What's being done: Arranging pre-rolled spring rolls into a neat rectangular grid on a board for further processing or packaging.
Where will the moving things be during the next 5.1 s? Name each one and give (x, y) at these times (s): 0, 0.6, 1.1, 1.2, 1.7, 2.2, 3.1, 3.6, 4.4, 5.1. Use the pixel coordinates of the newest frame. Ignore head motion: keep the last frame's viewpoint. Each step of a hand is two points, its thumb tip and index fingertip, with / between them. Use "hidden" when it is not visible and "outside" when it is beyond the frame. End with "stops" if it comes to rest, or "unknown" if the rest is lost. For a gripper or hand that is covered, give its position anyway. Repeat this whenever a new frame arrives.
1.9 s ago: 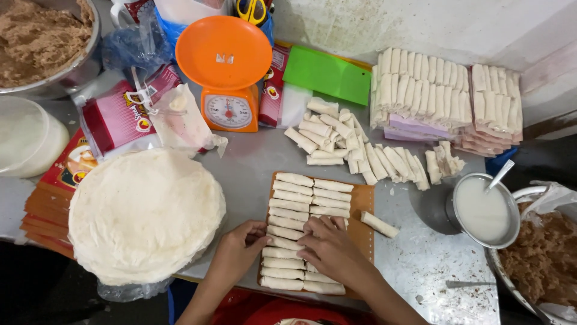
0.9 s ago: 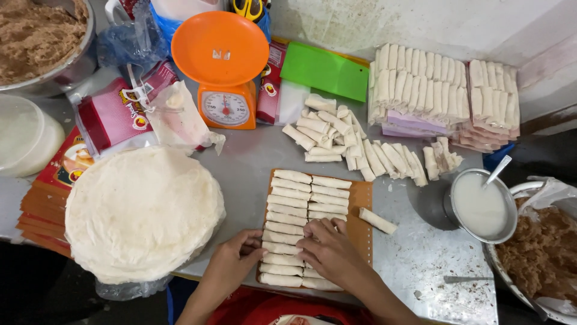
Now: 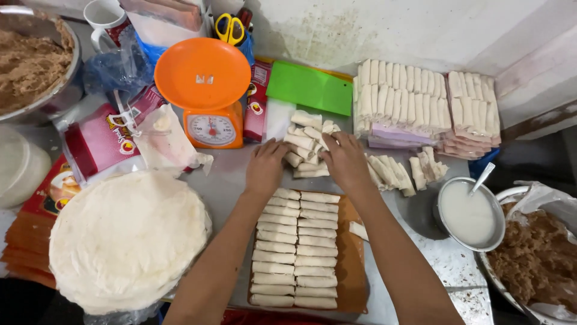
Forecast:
spring roll with loose flap: (317, 136) (284, 282) (314, 237) (307, 256) (308, 233) (316, 233) (324, 248) (321, 244) (278, 288) (278, 302)
pale spring roll: (288, 156) (269, 213) (249, 213) (245, 222) (245, 222) (245, 222) (245, 222) (245, 222) (250, 215) (282, 284)
left hand: (282, 160)/(290, 148) (270, 221)/(274, 206) (255, 239)/(251, 212) (289, 258)/(289, 228) (313, 233)/(309, 235) (321, 233)/(295, 246) (328, 255)/(317, 211) (314, 240)/(311, 243) (243, 225)/(238, 211) (274, 289)/(282, 282)
right hand: (322, 154)/(325, 138) (300, 286)/(291, 272) (324, 253)/(322, 240) (321, 264)/(313, 255) (468, 231)/(483, 215) (369, 273)/(370, 229) (315, 267)/(343, 213) (322, 254)/(340, 239) (303, 296)/(303, 278) (282, 307)/(286, 300)

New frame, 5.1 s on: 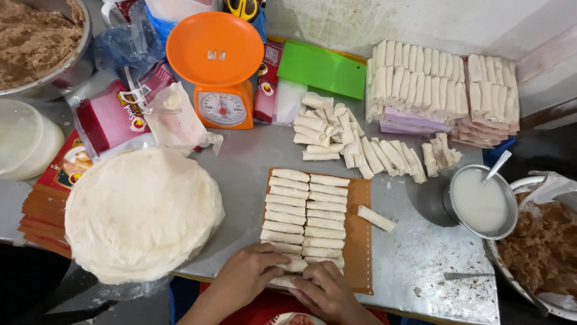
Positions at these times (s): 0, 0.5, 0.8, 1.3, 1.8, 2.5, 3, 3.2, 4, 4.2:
pale spring roll: (376, 218) (376, 218) (374, 215) (279, 251) (286, 259) stops
pale spring roll: hidden hidden hidden hidden (323, 116) (278, 244) (286, 248) stops
pale spring roll: (317, 101) (317, 101) (317, 101) (317, 101) (317, 101) (317, 101) (317, 101) (315, 104) (294, 209) (283, 237)
left hand: (282, 269)/(290, 262) (283, 283)/(290, 263) (282, 286)/(288, 266) (282, 283)/(289, 269) (282, 285)/(285, 260) (281, 285)/(285, 258) (285, 286)/(289, 252) (289, 284)/(292, 251) (282, 284)/(284, 246) (282, 283)/(283, 249)
right hand: (290, 287)/(294, 280) (327, 266)/(329, 247) (384, 228)/(382, 212) (297, 267)/(284, 254) (318, 136)/(320, 125) (297, 250)/(289, 240) (327, 118)/(325, 123) (323, 111)/(325, 111) (300, 213)/(293, 210) (289, 238)/(281, 232)

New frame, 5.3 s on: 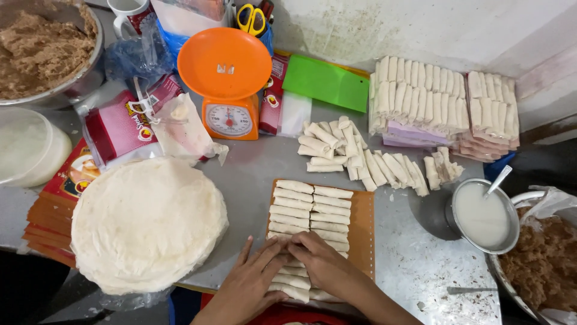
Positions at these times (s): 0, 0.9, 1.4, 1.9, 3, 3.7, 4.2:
pale spring roll: hidden (315, 188) (291, 238) (285, 237) (294, 243) hidden hidden
pale spring roll: hidden hidden hidden hidden (319, 144) (293, 225) (291, 232)
left hand: (287, 295)/(291, 258) (291, 293)/(295, 247) (290, 293)/(294, 251) (279, 289)/(275, 284) (326, 313)/(300, 239) (315, 281)/(299, 232) (316, 281)/(301, 232)
right hand: (301, 260)/(287, 250) (338, 196)/(330, 183) (302, 278)/(297, 240) (296, 295)/(297, 238) (317, 155)/(323, 143) (304, 239)/(301, 236) (330, 150)/(330, 138)

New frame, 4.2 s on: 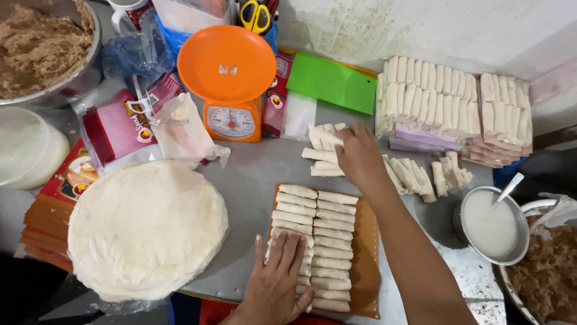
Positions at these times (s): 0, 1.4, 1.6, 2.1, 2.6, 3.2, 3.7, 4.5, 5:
pale spring roll: (319, 155) (290, 216) (290, 218) (295, 218) (295, 218) hidden hidden hidden hidden
pale spring roll: (328, 166) (328, 166) (328, 166) (332, 162) (317, 149) (298, 191) (298, 203) hidden hidden
pale spring roll: (326, 172) (326, 172) (326, 172) (326, 172) (326, 172) (326, 172) (326, 172) (298, 197) (296, 201)
left hand: (318, 288)/(304, 237) (329, 289)/(305, 232) (331, 289)/(302, 224) (331, 282)/(305, 222) (330, 280)/(305, 222) (330, 280)/(307, 223) (332, 266)/(307, 210) (333, 259)/(306, 206) (333, 255)/(308, 205)
right hand: (335, 152)/(335, 140) (308, 225)/(299, 212) (316, 231)/(298, 218) (341, 169)/(341, 160) (309, 177)/(315, 163) (311, 200)/(309, 195) (316, 219)/(309, 216) (314, 205)/(310, 199) (329, 208)/(318, 198)

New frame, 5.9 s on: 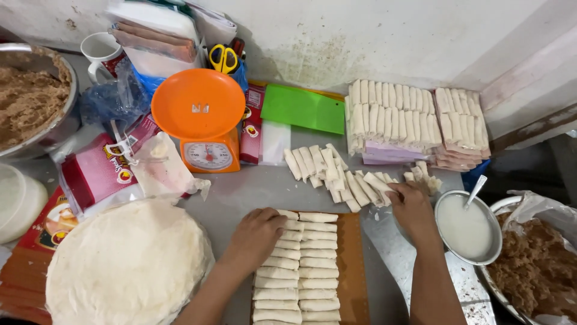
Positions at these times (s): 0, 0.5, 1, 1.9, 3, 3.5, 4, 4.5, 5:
pale spring roll: (380, 185) (292, 218) (287, 214) (280, 216) stops
pale spring roll: hidden hidden hidden (330, 158) (363, 257) (322, 318) (329, 324) stops
pale spring roll: hidden hidden hidden hidden hidden hidden hidden (334, 183) (324, 290)
left hand: (279, 230)/(284, 222) (281, 215)/(288, 209) (275, 216)/(284, 213) (283, 174)/(281, 168) outside outside outside/(322, 319) outside/(323, 320) outside/(321, 318)
right hand: (390, 192)/(390, 185) (307, 220)/(300, 211) (301, 230)/(290, 216) (327, 160)/(324, 153) (367, 269)/(369, 259) (335, 322)/(329, 313) (343, 315)/(331, 299) (334, 183)/(345, 177) (342, 294)/(333, 279)

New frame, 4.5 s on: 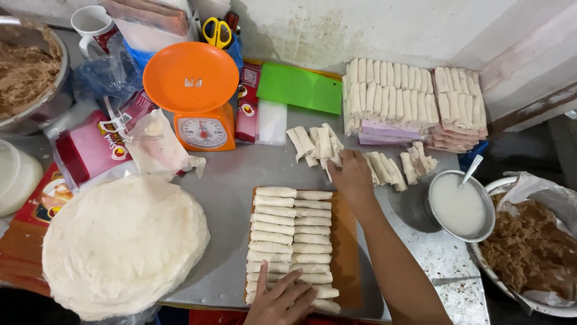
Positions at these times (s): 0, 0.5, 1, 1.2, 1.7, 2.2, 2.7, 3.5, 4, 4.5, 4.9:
pale spring roll: (332, 162) (320, 263) (317, 281) (322, 282) stops
pale spring roll: hidden hidden hidden hidden hidden (322, 142) (352, 206) (319, 268) stops
pair of pale spring rolls: hidden hidden hidden hidden hidden hidden (307, 140) (307, 140) (307, 140) (303, 140) (326, 199)
left hand: (315, 305)/(318, 290) (318, 304)/(316, 289) (317, 303)/(315, 292) (319, 304)/(314, 280) (320, 303)/(315, 279) (318, 301)/(313, 279) (319, 303)/(314, 278) (322, 304)/(316, 275) stops
right hand: (331, 161)/(342, 156) (337, 267)/(328, 253) (328, 292)/(315, 283) (333, 216)/(331, 201) (332, 152)/(330, 150) (318, 156)/(317, 143) (371, 206)/(365, 199) (331, 276)/(323, 265) (343, 148)/(348, 143) (317, 146)/(315, 149) (345, 201)/(340, 198)

